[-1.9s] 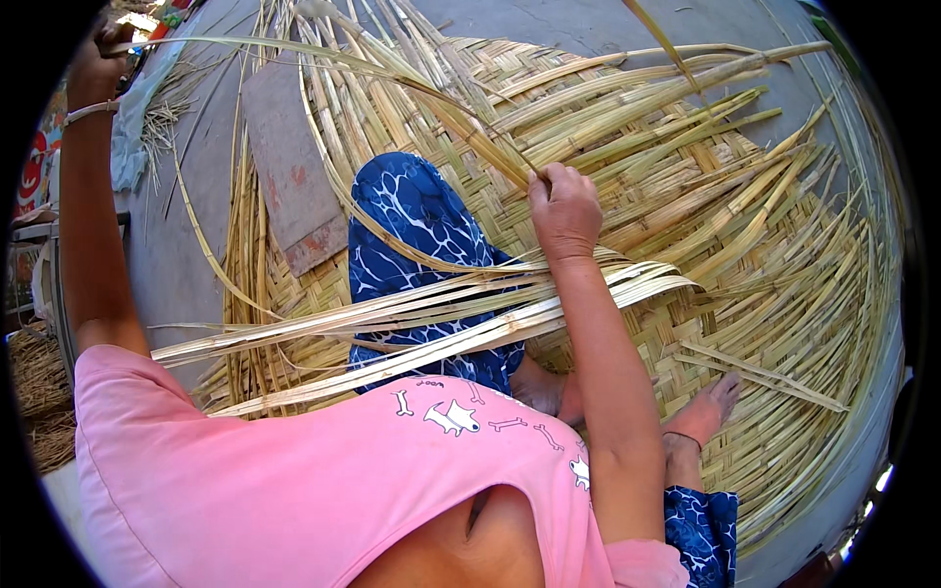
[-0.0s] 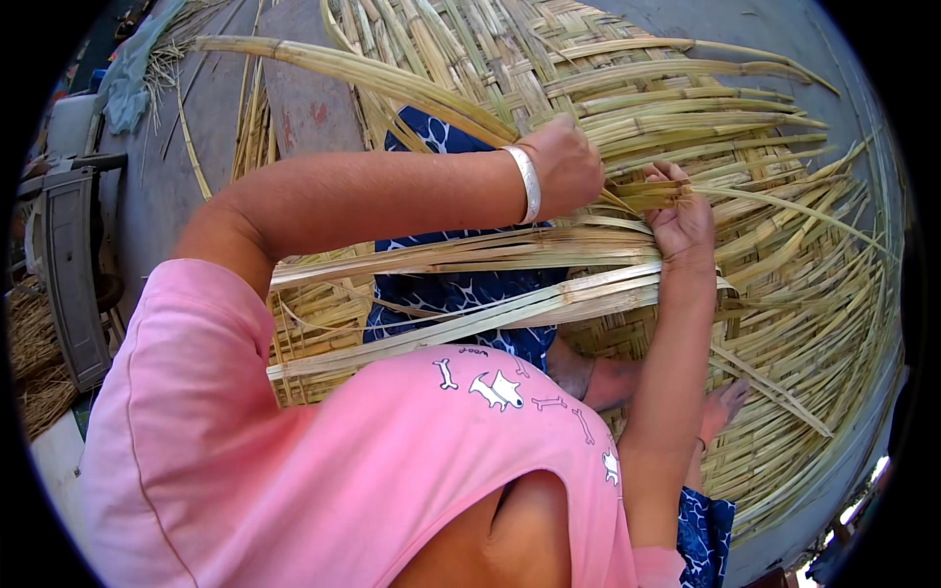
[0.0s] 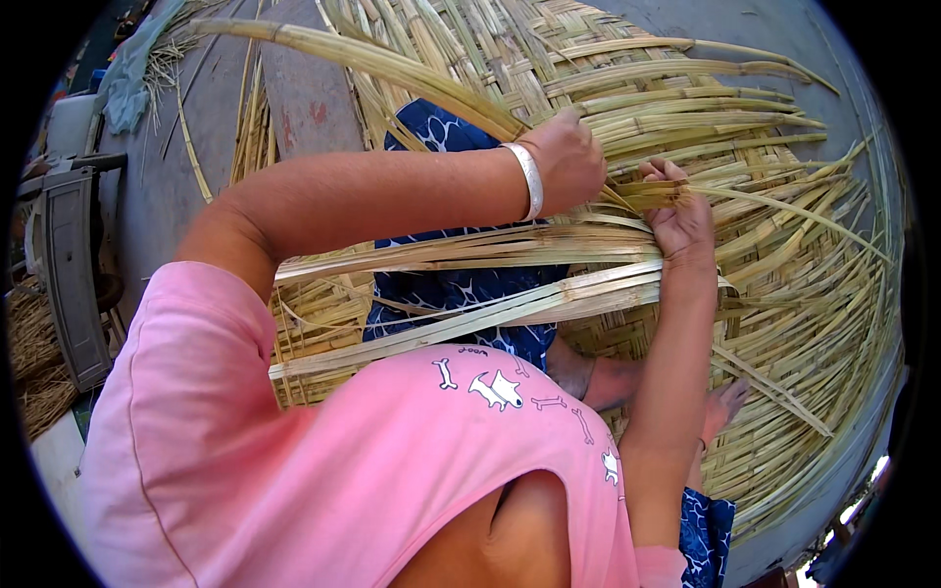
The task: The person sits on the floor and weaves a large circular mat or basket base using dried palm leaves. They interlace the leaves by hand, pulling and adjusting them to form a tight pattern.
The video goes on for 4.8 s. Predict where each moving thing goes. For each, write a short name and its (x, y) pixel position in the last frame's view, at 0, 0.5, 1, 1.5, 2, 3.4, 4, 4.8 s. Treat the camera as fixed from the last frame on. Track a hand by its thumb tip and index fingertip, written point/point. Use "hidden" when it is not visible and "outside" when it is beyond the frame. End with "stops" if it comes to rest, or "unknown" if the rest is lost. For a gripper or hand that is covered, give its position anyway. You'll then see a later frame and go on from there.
wide tan palm strip: (397, 71) (277, 185) (182, 267) hidden hidden (502, 78) (371, 205) (435, 138)
bunch of pale palm strips: (493, 309) (496, 283) (502, 310) (503, 310) (486, 263) stops
left hand: (574, 175)/(568, 169) (553, 230)/(550, 220) (556, 258)/(548, 243) (567, 248)/(556, 233) (618, 202)/(620, 191) (484, 52)/(462, 62) (555, 205)/(512, 188) (539, 69)/(551, 59)
right hand: (668, 167)/(657, 158) (623, 149)/(618, 140) (610, 161)/(606, 161) (651, 161)/(651, 163) (663, 176)/(666, 185) (642, 152)/(625, 155) (640, 153)/(620, 160) (639, 158)/(632, 158)

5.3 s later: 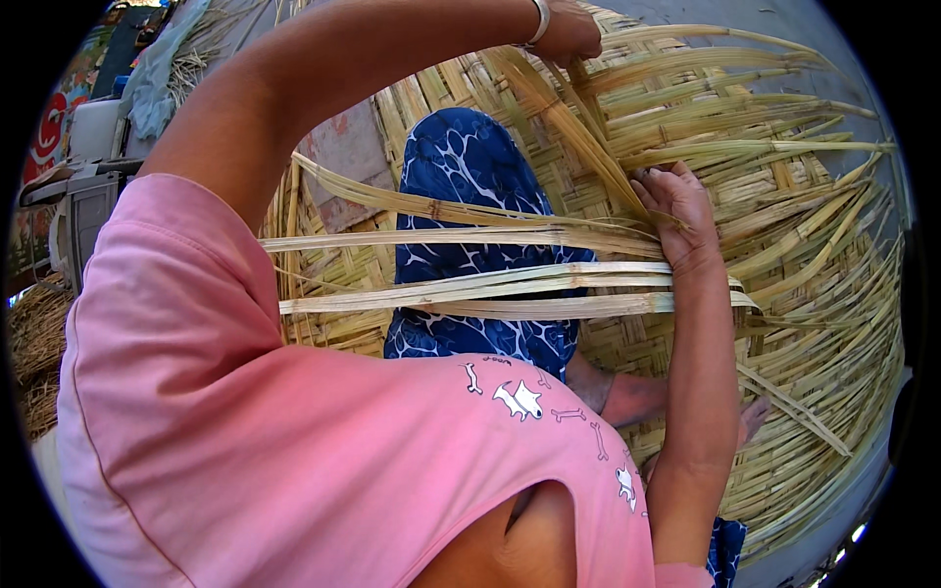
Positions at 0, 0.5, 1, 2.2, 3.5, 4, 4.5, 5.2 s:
wide tan palm strip: (566, 121) (566, 113) (573, 143) (637, 108) (523, 124) (549, 102) (443, 133) (454, 153)
narrow split palm strip: hidden hidden hidden hidden hidden (578, 107) (561, 102) (569, 89)
left hand: (568, 61)/(569, 55) (657, 56)/(650, 52) (585, 93)/(586, 76) (662, 70)/(664, 91) (528, 64)/(539, 58) (551, 30)/(548, 28) outside (269, 107)/(279, 96)
right hand: (656, 166)/(657, 157) (638, 164)/(638, 162) (626, 175)/(623, 164) (611, 175)/(614, 170) (641, 171)/(650, 158) (643, 167)/(643, 162) (645, 160)/(640, 143) (648, 158)/(644, 148)

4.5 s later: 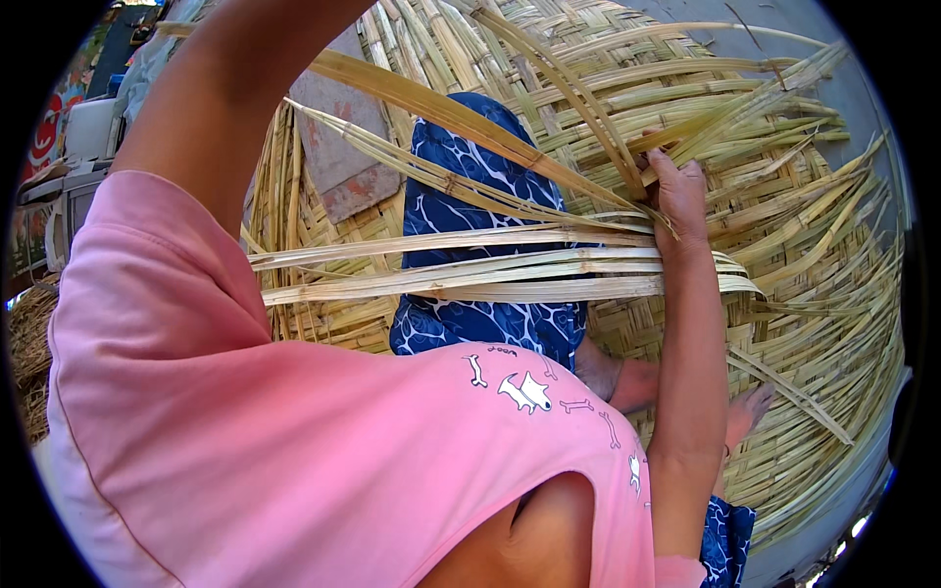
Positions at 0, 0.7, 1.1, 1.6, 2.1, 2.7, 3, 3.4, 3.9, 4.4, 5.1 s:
wide tan palm strip: (456, 118) (465, 138) (466, 116) (463, 97) (496, 95) (513, 102) (518, 115) (512, 103) (514, 100) (515, 102) (498, 172)
narrow split palm strip: (573, 91) (581, 79) (588, 83) (595, 74) (598, 73) (600, 83) (603, 96) (603, 97) (594, 90) (595, 89) (593, 152)
pale flat palm strip: hidden (300, 107) (338, 57) (419, 57) stops
left hand: outside (276, 90)/(286, 79) (299, 91)/(299, 65) (389, 173)/(382, 141) (398, 174)/(391, 143) (389, 178)/(386, 145) (387, 170)/(385, 137) (393, 181)/(391, 172) (545, 199)/(538, 187) (525, 251)/(521, 240) (620, 137)/(614, 123)
right hand: (654, 149)/(649, 133) (657, 148)/(653, 139) (658, 151)/(658, 144) (663, 154)/(662, 144) (668, 158)/(664, 141) (664, 159)/(661, 144) (661, 147)/(659, 140) (659, 146)/(660, 137) (657, 142)/(655, 133) (654, 146)/(653, 136) (650, 167)/(647, 162)

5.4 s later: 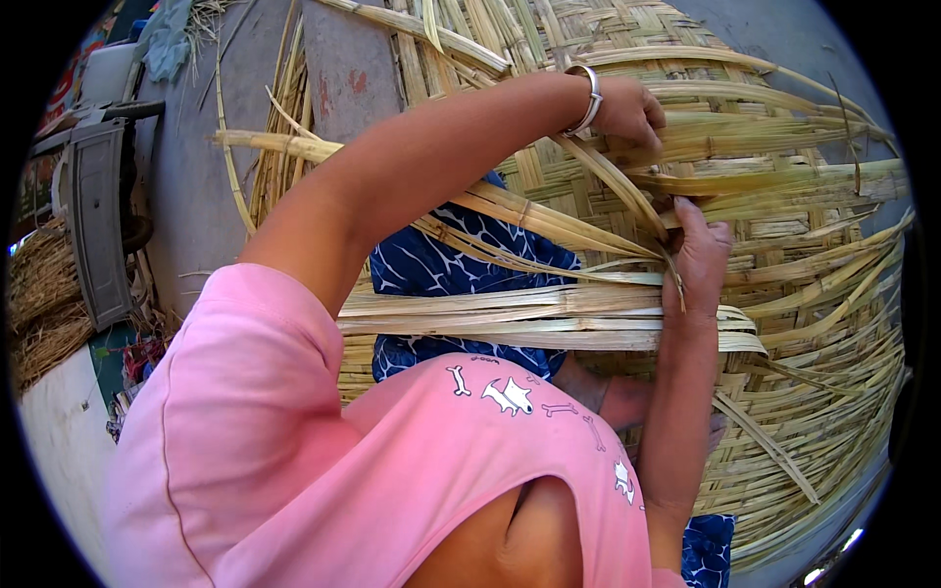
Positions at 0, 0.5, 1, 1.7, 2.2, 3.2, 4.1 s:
wide tan palm strip: (500, 206) (498, 225) (503, 228) (502, 222) (512, 216) (484, 200) (504, 141)
narrow split palm strip: (606, 173) (590, 171) (590, 171) (607, 170) (628, 166) (611, 108) (602, 127)
pale flat palm strip: (423, 31) (423, 31) (423, 31) (423, 31) (423, 31) (423, 31) (400, 19)
left hand: (660, 151)/(654, 138) (655, 136)/(652, 136) (658, 130)/(654, 131) (680, 159)/(668, 146) (688, 158)/(678, 158) (564, 40)/(564, 28) (468, 49)/(489, 45)
right hand: (683, 196)/(677, 187) (684, 205)/(677, 190) (680, 206)/(672, 190) (693, 197)/(697, 185) (701, 189)/(705, 177) (700, 186)/(706, 176) (695, 183)/(702, 182)

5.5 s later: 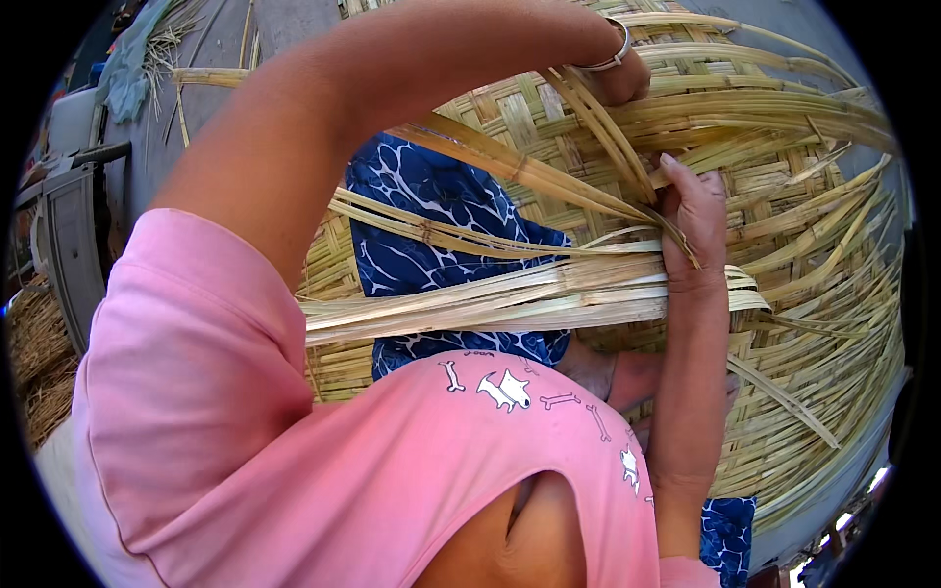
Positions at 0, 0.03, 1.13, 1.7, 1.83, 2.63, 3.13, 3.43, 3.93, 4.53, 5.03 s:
wide tan palm strip: (478, 150) (478, 150) (486, 162) (489, 155) (490, 151) (489, 155) (502, 146) (512, 122) (511, 122) (522, 163) (526, 142)
narrow split palm strip: (600, 125) (600, 125) (609, 125) (584, 115) (579, 116) (577, 132) (585, 121) (599, 116) (602, 114) (617, 128) (625, 127)
pale flat palm strip: hidden hidden hidden (708, 51) (657, 55) (657, 55) (657, 55) (657, 55) (657, 55) (699, 14) hidden
left hand: (610, 98)/(615, 106) (609, 100)/(614, 108) (612, 102)/(620, 114) (605, 102)/(607, 99) (589, 100)/(593, 95) (564, 99)/(575, 90) (578, 107)/(581, 100) (577, 104)/(576, 98) (626, 84)/(634, 79) (708, 82)/(674, 68) (694, 98)/(691, 76)
right hand: (671, 155)/(670, 142) (672, 155)/(672, 142) (660, 156)/(663, 151) (635, 176)/(628, 174) (633, 177)/(628, 181) (625, 173)/(632, 175) (633, 171)/(639, 171) (641, 160)/(634, 160) (648, 154)/(639, 155) (651, 168)/(649, 151) (661, 159)/(656, 163)

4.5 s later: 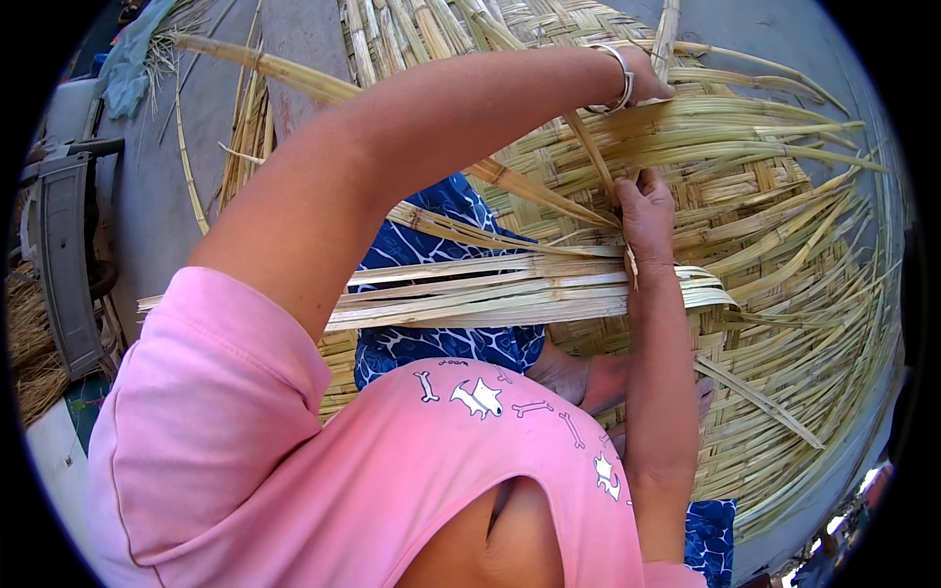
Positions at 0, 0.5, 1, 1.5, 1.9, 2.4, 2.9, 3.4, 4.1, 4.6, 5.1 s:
wide tan palm strip: (500, 176) (504, 158) (504, 186) (499, 200) (484, 204) (473, 216) (457, 206) (451, 210) (459, 205) (472, 171) (511, 137)
narrow split palm strip: (588, 144) (595, 143) (597, 167) (593, 164) (587, 166) (588, 182) (566, 162) (564, 157) (569, 155) (583, 136) (583, 136)
left hand: (673, 99)/(643, 89) (660, 115)/(658, 95) (641, 139)/(648, 131) (651, 140)/(645, 127) (666, 157)/(646, 134) (677, 149)/(652, 130) (670, 159)/(654, 142) (680, 124)/(674, 135) (671, 124)/(661, 140) (608, 77)/(602, 80) (561, 91)/(538, 83)
right hand: (619, 179)/(617, 165) (629, 171)/(625, 176) (637, 176)/(640, 178) (638, 178)/(644, 183) (635, 187)/(642, 185) (631, 189)/(639, 179) (633, 185)/(640, 177) (631, 176)/(633, 171) (625, 171)/(633, 168) (680, 176)/(670, 169) (707, 188)/(678, 177)

